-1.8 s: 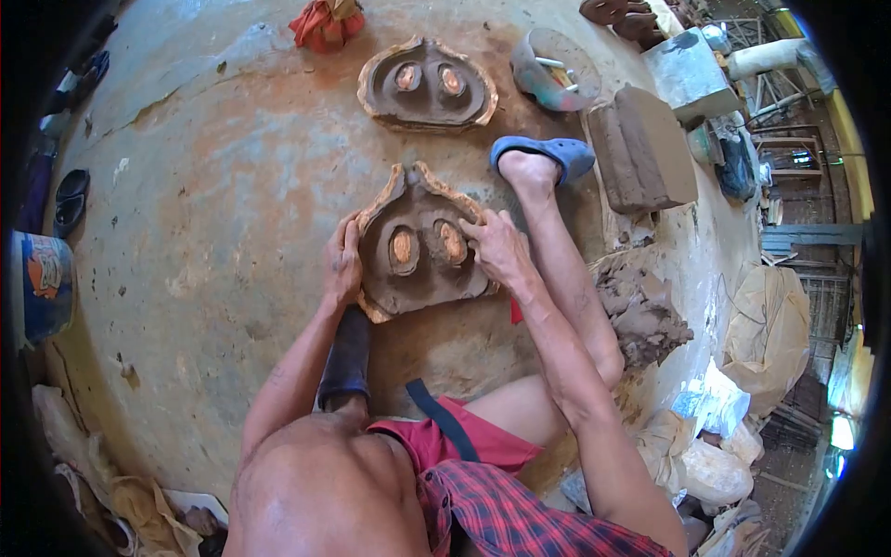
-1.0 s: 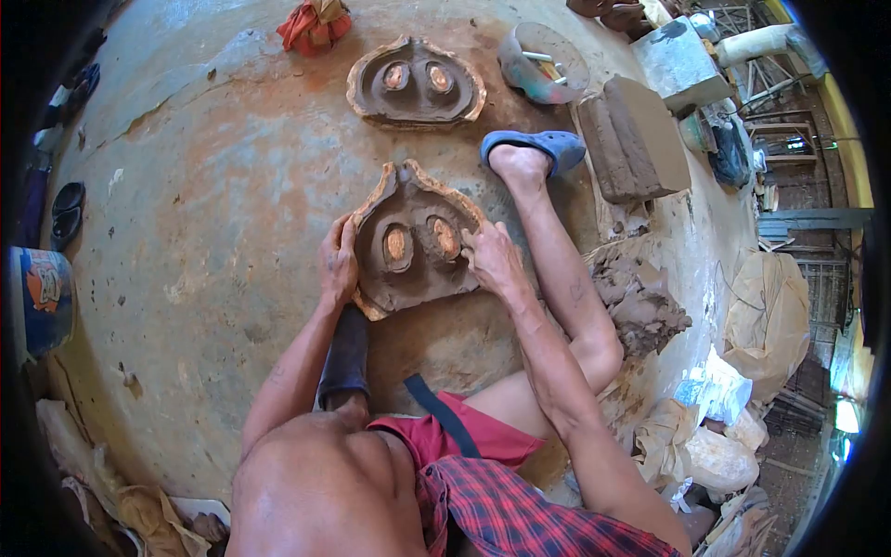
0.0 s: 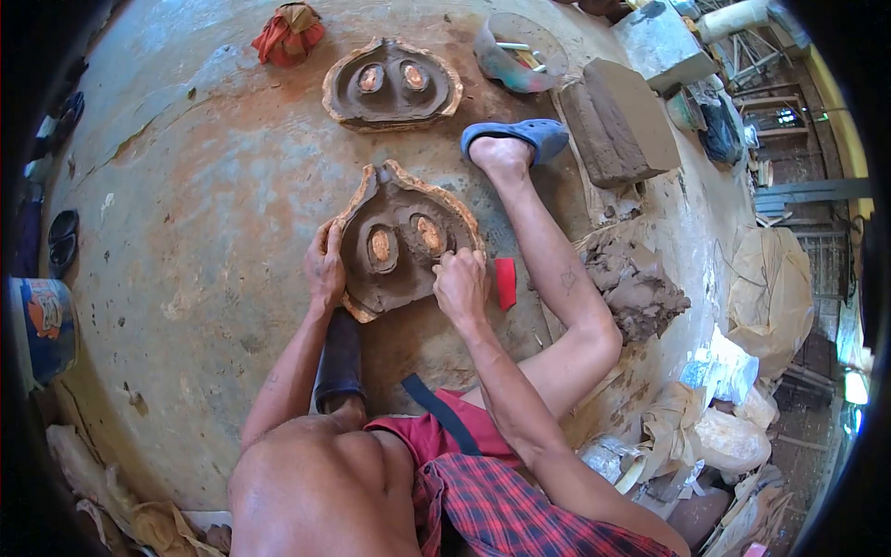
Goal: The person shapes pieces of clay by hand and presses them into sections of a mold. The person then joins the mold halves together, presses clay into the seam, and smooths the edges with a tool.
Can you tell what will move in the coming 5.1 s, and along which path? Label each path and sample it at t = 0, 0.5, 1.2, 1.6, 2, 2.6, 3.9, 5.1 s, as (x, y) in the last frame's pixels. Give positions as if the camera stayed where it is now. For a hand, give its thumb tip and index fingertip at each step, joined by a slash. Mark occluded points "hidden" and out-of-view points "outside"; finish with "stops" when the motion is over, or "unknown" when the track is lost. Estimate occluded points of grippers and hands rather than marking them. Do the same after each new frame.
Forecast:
right hand: (439, 266)/(448, 267) (452, 271)/(460, 268) (458, 228)/(417, 200) (474, 270)/(452, 224) (434, 297)/(431, 290) (439, 268)/(463, 215) (421, 237)/(409, 203) (443, 294)/(415, 257)

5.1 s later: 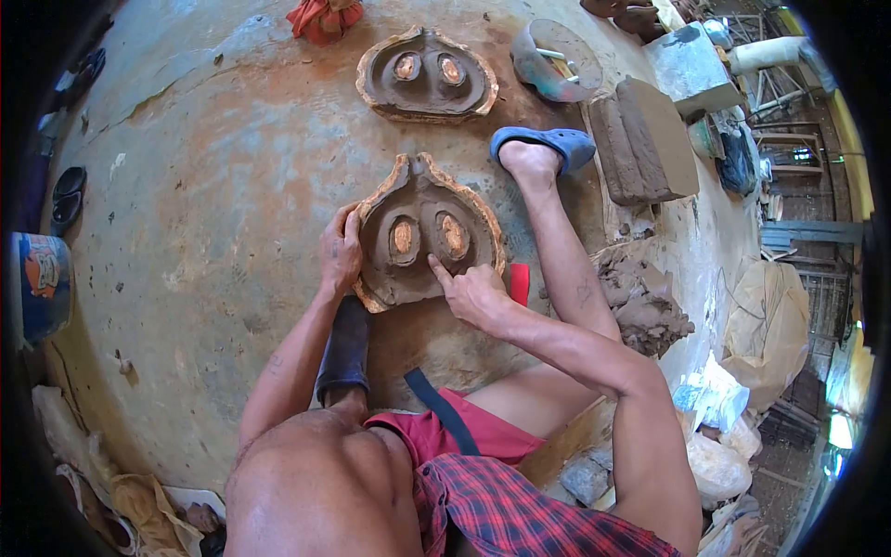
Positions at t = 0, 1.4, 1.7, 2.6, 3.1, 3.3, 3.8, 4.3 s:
clay-lined plaster mold half: (426, 237) (421, 238) (418, 239) (418, 240) (373, 278) (389, 260) (425, 238) (406, 230)
left hand: (353, 212)/(359, 204) (354, 211)/(360, 205) (350, 211)/(356, 207) (352, 207)/(346, 218) (320, 300)/(317, 272) (370, 282)/(363, 262) (410, 222)/(399, 204) (322, 119)/(322, 115)
right hand: (459, 294)/(435, 253) (465, 276)/(486, 195) (518, 245)/(547, 202) (484, 290)/(480, 288) (469, 256)/(443, 271) (482, 219)/(450, 249) (518, 95)/(516, 111) (497, 64)/(483, 91)

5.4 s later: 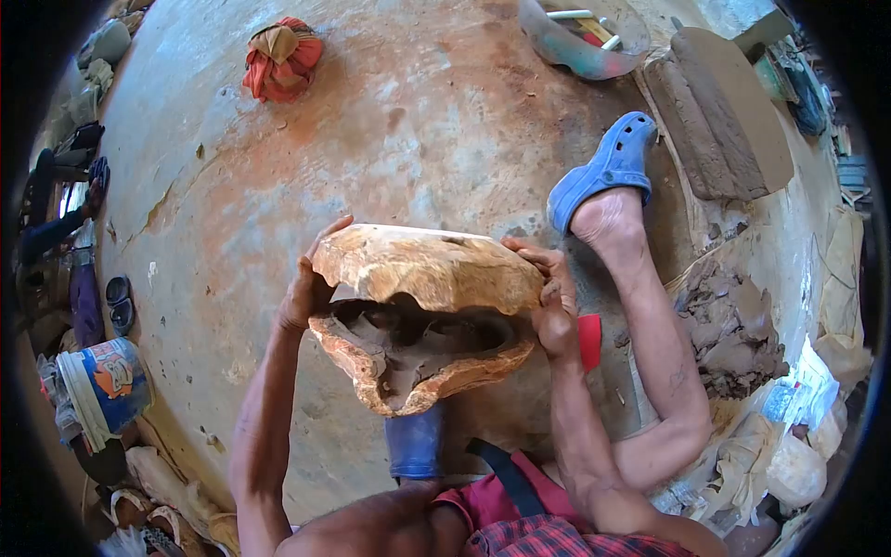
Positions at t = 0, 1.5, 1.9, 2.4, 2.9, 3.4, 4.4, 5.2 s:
clay-lined plaster mold half: (415, 365) (414, 373) (416, 369) (408, 369) (412, 361) (419, 355) (386, 243) (372, 251)
clay-lined plaster mold half: (425, 267) (414, 310) (416, 309) (402, 328) (388, 342) (381, 341) (327, 335) (383, 512)
left hand: (292, 256)/(348, 220) (286, 319)/(339, 264) (279, 317)/(338, 269) (336, 371)/(344, 272) (351, 376)/(337, 276) (376, 379)/(330, 291) (314, 222)/(320, 235) (103, 313)/(127, 254)
right hand: (555, 288)/(520, 252) (547, 368)/(519, 285) (543, 363)/(521, 283) (490, 399)/(505, 293) (496, 406)/(503, 298) (507, 382)/(507, 293) (409, 149)/(448, 162) unknown

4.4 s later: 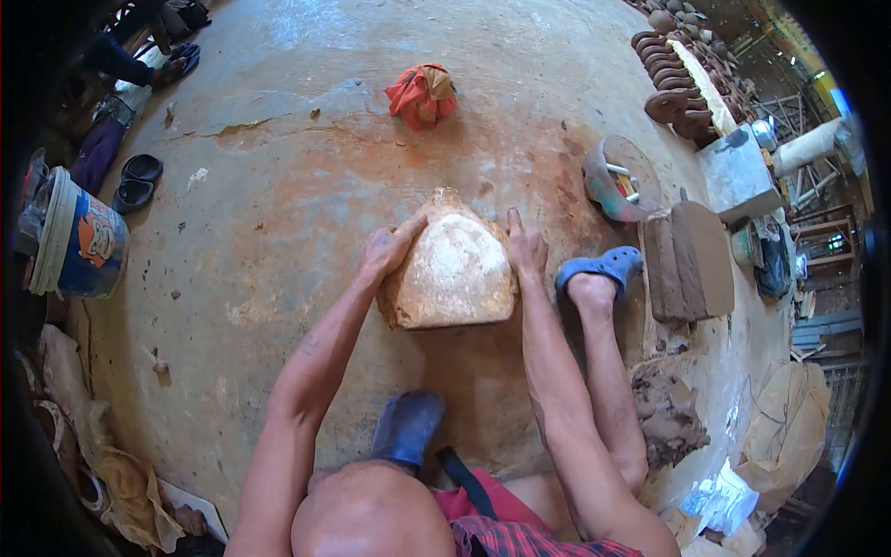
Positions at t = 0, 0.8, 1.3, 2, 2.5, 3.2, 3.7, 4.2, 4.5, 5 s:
clay-lined plaster mold half: (451, 267) (454, 265) (454, 265) (456, 262) (454, 262) (458, 263) (458, 251) (473, 235) (473, 244) (474, 251)
clay-lined plaster mold half: (391, 309) (482, 414) (482, 414) hidden hidden hidden hidden hidden hidden hidden
left hand: (422, 224)/(400, 238) (355, 149)/(332, 135) (415, 187)/(394, 213) (417, 211)/(397, 238) (416, 214)/(400, 240) (420, 223)/(383, 242) (418, 224)/(383, 242) (420, 230)/(392, 247) (422, 229)/(396, 246) (413, 228)/(390, 249)
right hand: (509, 213)/(515, 234) (738, 390)/(744, 359) (493, 196)/(500, 217) (477, 212)/(487, 243) (476, 214)/(487, 243) (484, 218)/(504, 244) (494, 202)/(511, 216) (415, 151)/(417, 186) (404, 182)/(408, 205) (386, 199)/(400, 222)

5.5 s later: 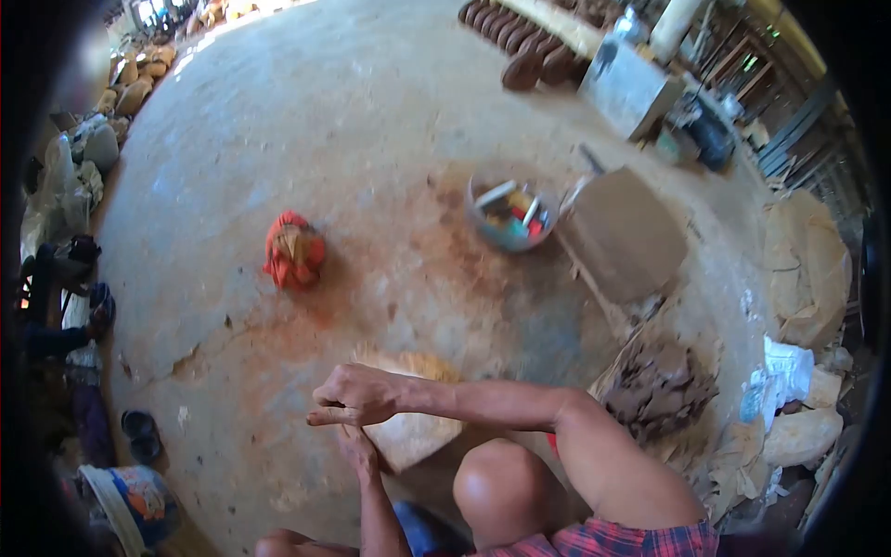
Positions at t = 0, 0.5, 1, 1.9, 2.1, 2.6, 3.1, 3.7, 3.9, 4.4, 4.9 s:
clay-lined plaster mold half: (411, 425) (387, 400) (385, 405) (382, 352) (385, 352) (384, 348) (382, 350) (380, 347) (385, 347) (385, 347) (407, 354)
clay-lined plaster mold half: hidden (443, 418) (434, 404) (417, 376) (422, 375) (417, 372) (413, 383) (407, 385) (413, 384) (411, 380) (419, 381)
hand-sized lump of clay: hidden hidden hidden hidden hidden hidden hidden hidden hidden (678, 358) (715, 387)
left hand: (353, 415)/(350, 414) (331, 439)/(341, 424) (350, 428)/(361, 415) (357, 378)/(365, 365) (359, 378)/(367, 365) (368, 374)/(377, 360) (360, 377)/(361, 369) (347, 364)/(358, 354) (350, 364)/(362, 350) (349, 365)/(351, 361) (513, 388)/(490, 355)
right hand: (310, 423)/(343, 410) (342, 432)/(350, 442) (461, 360)/(461, 363) (435, 420)/(423, 403) (425, 430)/(412, 413) (418, 432)/(410, 418) (416, 433)/(416, 427) (649, 366)/(684, 338) (659, 361)/(680, 348) (673, 355)/(680, 351) (716, 370)/(724, 374)

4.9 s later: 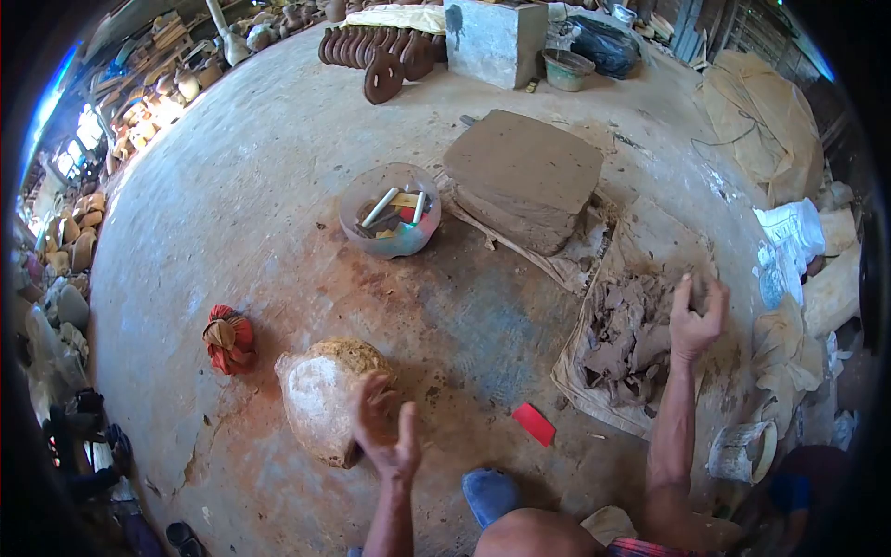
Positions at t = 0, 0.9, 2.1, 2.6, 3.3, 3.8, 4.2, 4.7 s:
hand-sized lump of clay: (697, 297) (488, 419) (622, 352) (469, 434) (477, 378) (475, 344) (473, 318) (464, 323)
left hand: (406, 402)/(362, 375) (483, 385)/(479, 395) (529, 334)/(500, 304) (426, 393)/(427, 364) (278, 414)/(248, 408) (301, 408)/(276, 403) stops
right hand: (688, 275)/(702, 275) (483, 433)/(500, 344) (605, 389)/(632, 345) (442, 447)/(460, 398) (451, 402)/(481, 354) (447, 394)/(469, 340) (440, 284)/(470, 243) (443, 296)/(476, 256)

